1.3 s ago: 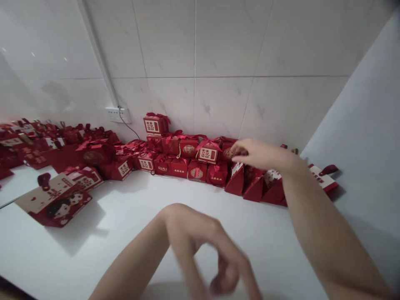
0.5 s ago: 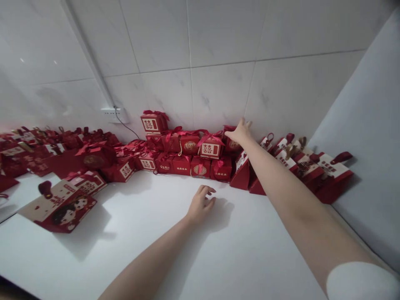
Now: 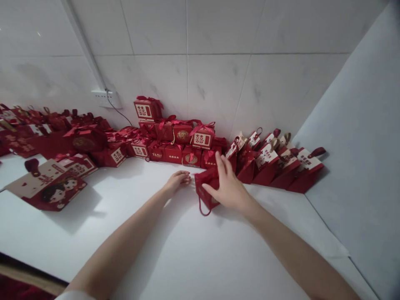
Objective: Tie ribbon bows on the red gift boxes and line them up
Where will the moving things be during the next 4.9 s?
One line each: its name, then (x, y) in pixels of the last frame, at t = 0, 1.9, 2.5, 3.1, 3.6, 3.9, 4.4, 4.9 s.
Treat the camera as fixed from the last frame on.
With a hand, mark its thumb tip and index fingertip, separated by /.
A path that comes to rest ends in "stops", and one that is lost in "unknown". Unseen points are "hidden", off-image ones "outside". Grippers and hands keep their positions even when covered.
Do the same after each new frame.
red gift box with ribbon bow and cord handles: (209, 188) (197, 189) (194, 189) (190, 208) (200, 211) (195, 199) (198, 209) (196, 214)
left hand: (192, 174)/(191, 175) (190, 190)/(193, 182) (184, 192)/(183, 189) (189, 197)/(186, 197) (189, 200)/(187, 199) (196, 191)/(186, 192) (201, 199)/(188, 197) (204, 208)/(190, 198)

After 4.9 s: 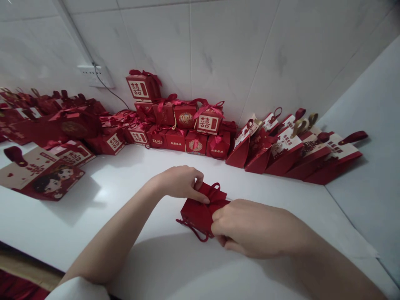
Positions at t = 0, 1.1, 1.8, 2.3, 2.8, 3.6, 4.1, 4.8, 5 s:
red gift box with ribbon bow and cord handles: (201, 211) (201, 210) (206, 210) (205, 208) (206, 208) (205, 209) (205, 208) (200, 210) (203, 197)
left hand: (210, 203)/(193, 191) (204, 203)/(193, 191) (208, 200)/(206, 198) (206, 199)/(206, 191) (202, 192)/(199, 192) (207, 198)/(205, 196) (203, 198)/(204, 198) (198, 191)/(192, 187) (198, 190)/(198, 184)
right hand: (229, 244)/(227, 249) (222, 193)/(215, 191) (214, 188)/(221, 193) (215, 184)/(228, 191) (220, 189)/(229, 193) (219, 200)/(219, 199) (217, 185)/(218, 185) (203, 201)/(206, 203) (180, 232)/(175, 232)

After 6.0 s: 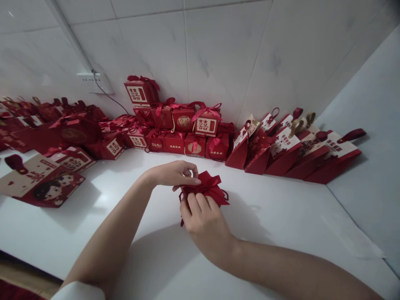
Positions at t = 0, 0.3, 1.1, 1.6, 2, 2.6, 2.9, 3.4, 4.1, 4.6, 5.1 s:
red gift box with ribbon bow and cord handles: (206, 191) (202, 194) (203, 194) (196, 205) (196, 205) (195, 212) (197, 213) (199, 213) (200, 212) (198, 209) (201, 208)
left hand: (203, 183)/(193, 184) (203, 196)/(191, 187) (202, 195)/(192, 189) (187, 191)/(187, 187) (186, 192)/(183, 191) (200, 202)/(196, 199) (202, 205)/(197, 201) (199, 191)/(200, 189) (198, 205)/(196, 195) (196, 199)/(197, 195) (198, 196)/(199, 194)
right hand: (190, 208)/(184, 198) (186, 214)/(183, 216) (175, 230)/(170, 224) (210, 188)/(207, 184) (209, 188)/(215, 190) (207, 194)/(219, 198) (212, 195)/(222, 197) (209, 188)/(219, 193) (207, 188)/(209, 192) (210, 194)/(204, 197) (204, 192)/(204, 194)

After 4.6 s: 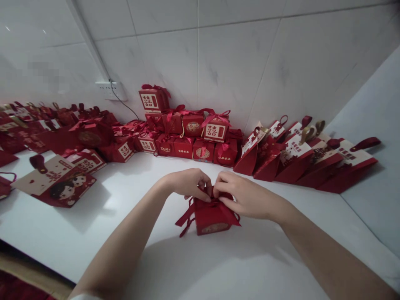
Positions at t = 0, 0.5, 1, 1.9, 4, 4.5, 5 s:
red gift box with ribbon bow and cord handles: (212, 213) (215, 213) (214, 211) (216, 208) (213, 202) (213, 206) (208, 202)
left hand: (210, 203)/(210, 200) (212, 200)/(212, 199) (212, 199)/(213, 199) (215, 183)/(208, 186) (213, 188)/(204, 191) (214, 198)/(202, 191) (204, 191)/(201, 189)
right hand: (224, 198)/(218, 201) (217, 196)/(217, 199) (219, 196)/(220, 199) (223, 191)/(237, 196) (238, 248)/(220, 251) (247, 272)/(224, 256) unknown

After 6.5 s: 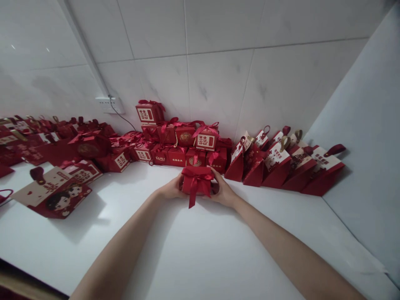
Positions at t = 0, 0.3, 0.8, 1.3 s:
left hand: (191, 198)/(194, 174) (196, 194)/(193, 172) (196, 194)/(194, 173) (194, 184)/(194, 171)
right hand: (204, 199)/(208, 166) (205, 196)/(211, 165) (206, 197)/(209, 167) (209, 189)/(207, 172)

